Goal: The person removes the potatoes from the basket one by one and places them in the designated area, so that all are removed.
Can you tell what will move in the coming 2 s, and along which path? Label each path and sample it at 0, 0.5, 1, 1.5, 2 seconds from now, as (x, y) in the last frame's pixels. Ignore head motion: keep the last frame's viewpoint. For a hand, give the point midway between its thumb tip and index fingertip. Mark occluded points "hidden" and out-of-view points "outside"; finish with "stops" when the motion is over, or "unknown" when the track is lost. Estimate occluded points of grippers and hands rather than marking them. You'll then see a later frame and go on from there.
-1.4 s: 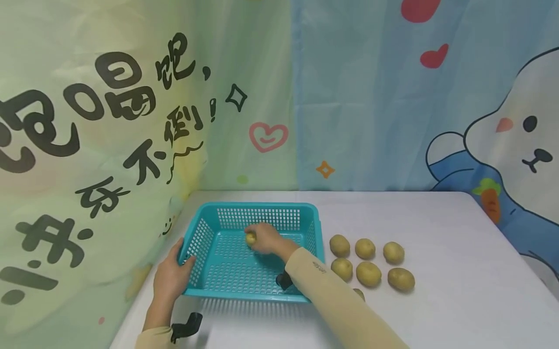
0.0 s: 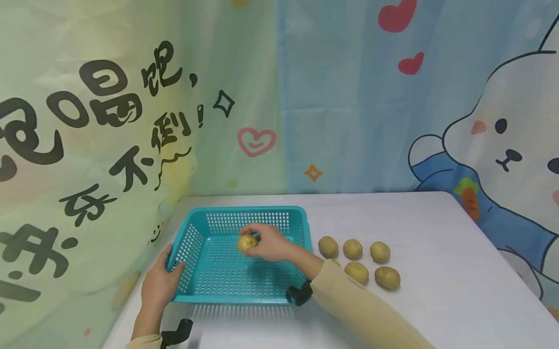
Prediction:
round yellow potato: (247, 243) (256, 258) (298, 266) (344, 283) (373, 305)
right hand: (249, 243) (259, 255) (301, 262) (348, 277) (371, 296)

